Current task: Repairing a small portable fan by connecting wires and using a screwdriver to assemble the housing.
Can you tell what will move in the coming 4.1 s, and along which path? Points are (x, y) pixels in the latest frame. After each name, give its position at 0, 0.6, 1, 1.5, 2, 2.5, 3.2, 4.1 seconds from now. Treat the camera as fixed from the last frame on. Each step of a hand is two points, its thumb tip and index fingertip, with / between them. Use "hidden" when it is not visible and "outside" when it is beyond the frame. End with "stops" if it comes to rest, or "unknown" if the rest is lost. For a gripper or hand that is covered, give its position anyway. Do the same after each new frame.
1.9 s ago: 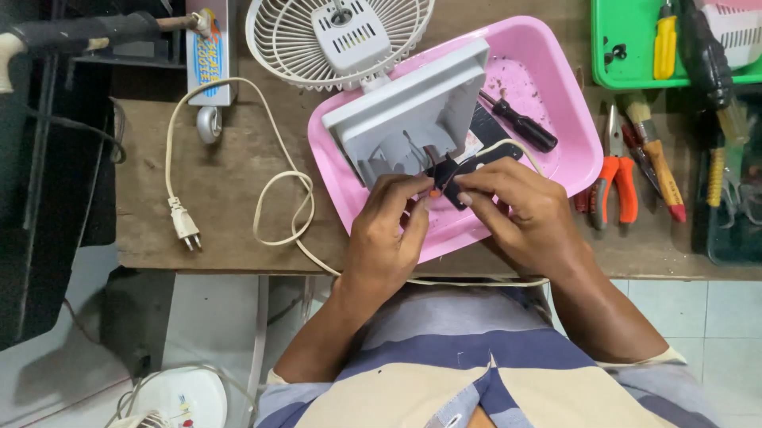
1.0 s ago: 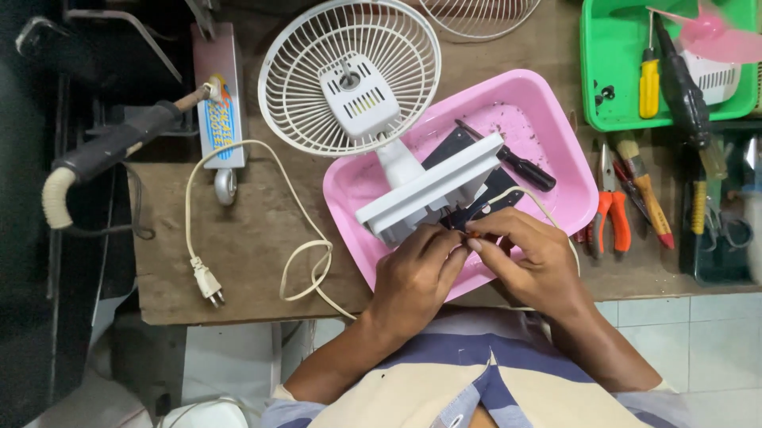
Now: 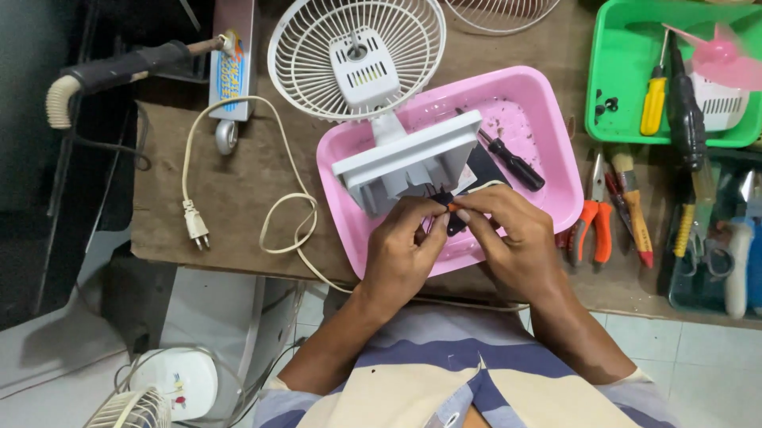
left hand: (443, 213)/(442, 210) (442, 219)/(448, 210) (437, 223)/(435, 210) (438, 217)/(442, 210) (438, 212)/(442, 212) (441, 213)/(441, 209) (448, 215)/(447, 208) (444, 223)/(442, 184)

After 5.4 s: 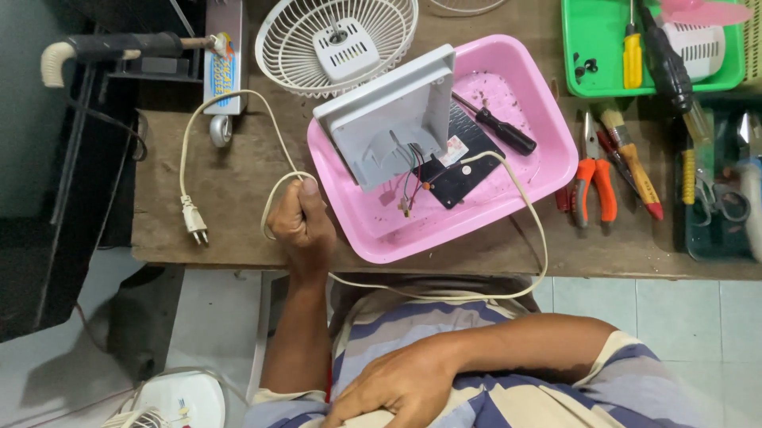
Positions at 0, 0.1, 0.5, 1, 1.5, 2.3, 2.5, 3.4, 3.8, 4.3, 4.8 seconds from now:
small metal slide switch: (405, 206) (405, 206) (405, 206) (405, 206) (410, 211) (412, 180) (430, 182) (421, 182) (450, 132) (413, 143) (421, 134)
left hand: (307, 185)/(319, 210) (303, 184)/(316, 208) (294, 186)/(310, 212) (394, 223)/(376, 218) (412, 219)/(407, 206) (412, 191)/(411, 172) (424, 197)/(426, 170) (406, 197)/(401, 175) (397, 178)/(395, 171) (426, 163)/(394, 143) (416, 155)/(397, 141)
right hand: outside outside/(345, 427) (394, 426)/(392, 395) (459, 213)/(451, 207) (431, 196)/(427, 190) (446, 171)/(442, 159) (447, 176)/(438, 148) (443, 175)/(437, 168) (471, 127)/(469, 119) (435, 143)/(432, 130) (442, 130)/(440, 117)

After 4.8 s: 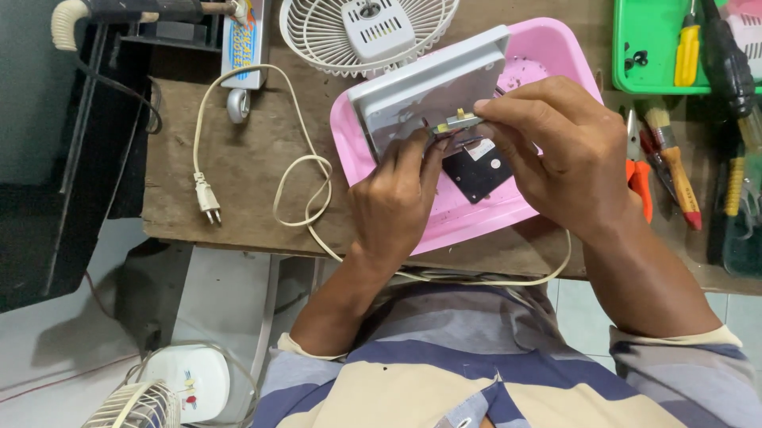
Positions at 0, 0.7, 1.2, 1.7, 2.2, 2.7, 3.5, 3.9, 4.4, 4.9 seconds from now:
small white desk fan: (407, 69) (407, 69) (407, 69) (407, 69) (407, 69) (405, 40) stops
small metal slide switch: (458, 122) (464, 113) (471, 99) (471, 91) (470, 94) (464, 85) (465, 84) stops
left hand: (446, 144)/(426, 128) (438, 139)/(426, 126) (430, 133)/(417, 112) (436, 139)/(419, 120) (455, 109)/(428, 66) (450, 100)/(443, 43) (441, 88)/(442, 43) (440, 82)/(443, 44) (423, 80)/(444, 49) (421, 69)/(440, 48)
right hand: (482, 120)/(482, 105) (488, 111)/(487, 96) (494, 98)/(494, 88) (499, 89)/(496, 77) (491, 90)/(495, 83) (487, 85)/(485, 79) (484, 111)/(481, 102) (478, 111)/(470, 88) (466, 119)/(468, 84) (467, 116)/(470, 82)

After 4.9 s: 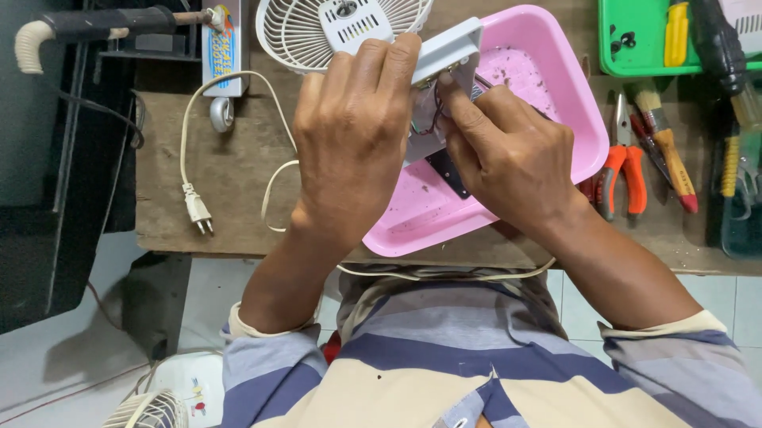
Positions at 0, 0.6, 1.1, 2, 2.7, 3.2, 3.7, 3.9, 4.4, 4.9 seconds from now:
small white desk fan: (371, 36) (373, 33) (363, 17) (367, 16) (364, 15) (440, 55) (453, 50) (452, 46) (454, 51) (375, 71)
small metal slide switch: (443, 74) (443, 69) (444, 68) hidden hidden hidden (450, 66) (438, 87) (408, 139) (379, 190)
orange wire connector with wires: hidden hidden hidden hidden (457, 156) (411, 182) stops
tiny screw: hidden hidden hidden hidden hidden hidden hidden hidden (484, 173) (477, 215)
left hand: (391, 67)/(408, 45) (402, 86)/(408, 42) (412, 80)/(402, 57) (412, 87)/(408, 54) (403, 83)/(406, 51) (403, 79)/(402, 55) (401, 60)/(408, 58) (396, 63)/(423, 44) (436, 86)/(429, 9) (473, 219)/(484, 218)
right hand: (446, 111)/(445, 77) (445, 124)/(444, 77) (453, 132)/(440, 79) (461, 125)/(462, 89) (459, 162)/(468, 163) (522, 152)/(526, 145) (478, 184)/(469, 185) (470, 181)/(460, 183) (490, 174)/(491, 172) (484, 219)/(474, 220)

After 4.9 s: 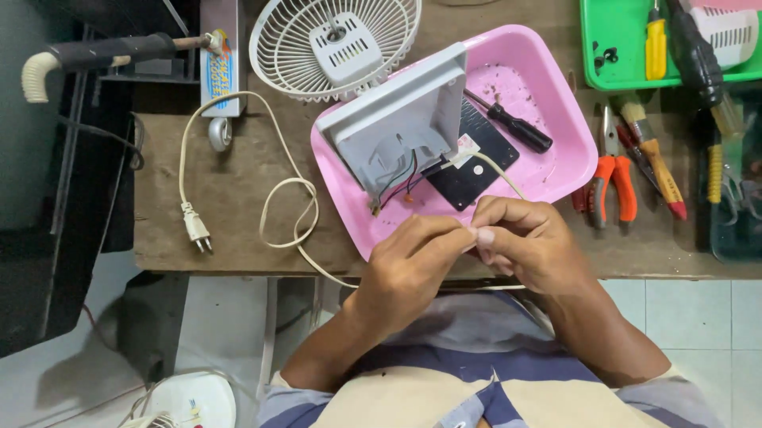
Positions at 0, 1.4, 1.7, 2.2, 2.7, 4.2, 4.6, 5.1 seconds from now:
black-handled screwdriver: (508, 121) (506, 118) (542, 121) (520, 232) (508, 235) (534, 217) (552, 212) (557, 210)
small metal slide switch: (376, 206) (376, 206) hidden hidden hidden (394, 209) (427, 147) (440, 109)
tiny screw: (473, 229) (465, 243) (423, 229) (414, 220) (410, 223) (481, 178) (504, 166) (505, 162)
left hand: (468, 235)/(479, 234) (462, 257)/(460, 249) (418, 236)/(415, 225) (404, 229)/(401, 220) (409, 234)/(400, 221) (389, 212)/(383, 200) (410, 157)/(409, 141) (403, 131)/(423, 116)
right hand: (479, 232)/(470, 233) (516, 137)/(534, 124) (554, 138)/(564, 119) (550, 248)/(549, 221) (538, 249)/(535, 225) (572, 239)/(551, 215) (590, 233)/(567, 212) (594, 232)/(573, 211)

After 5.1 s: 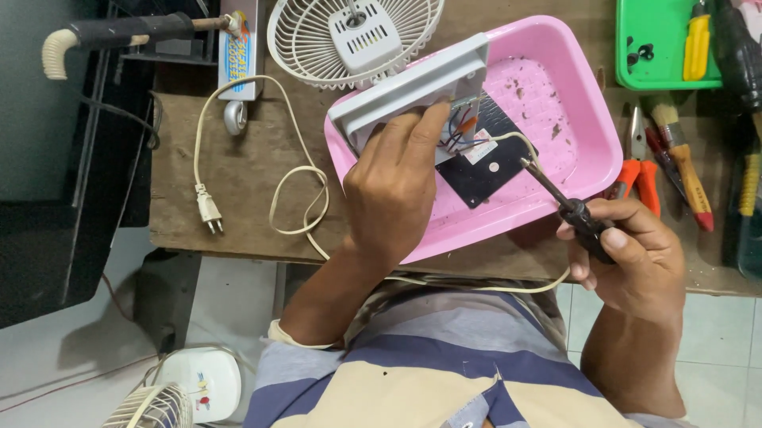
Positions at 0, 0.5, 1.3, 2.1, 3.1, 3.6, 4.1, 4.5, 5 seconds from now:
small white desk fan: (391, 86) (391, 85) (390, 82) (389, 82) (379, 43) (370, 37) (362, 38) stops
black-handled screwdriver: (574, 213) (560, 200) (529, 169) (517, 159) (519, 159) (528, 153) (538, 148) (539, 142) (536, 150)
small metal slide switch: (458, 102) (449, 87) (451, 82) (447, 82) (457, 79) (458, 80) hidden hidden hidden
tiny screw: (523, 160) (498, 140) (470, 83) (468, 78) hidden hidden hidden hidden hidden
left hand: (419, 124)/(440, 109) (432, 111)/(423, 112) (425, 105)/(423, 111) (423, 105)/(423, 111) (457, 110)/(437, 68) (418, 77)/(429, 70) (412, 80)/(430, 69) (425, 76)/(432, 69) (428, 85)/(433, 66)
right hand: (611, 238)/(591, 215) (598, 227)/(581, 203) (562, 201)/(547, 167) (549, 196)/(537, 159) (546, 192)/(542, 157) (544, 191)/(549, 162) (542, 185)/(560, 151) (547, 166)/(563, 140) (546, 170)/(559, 151)

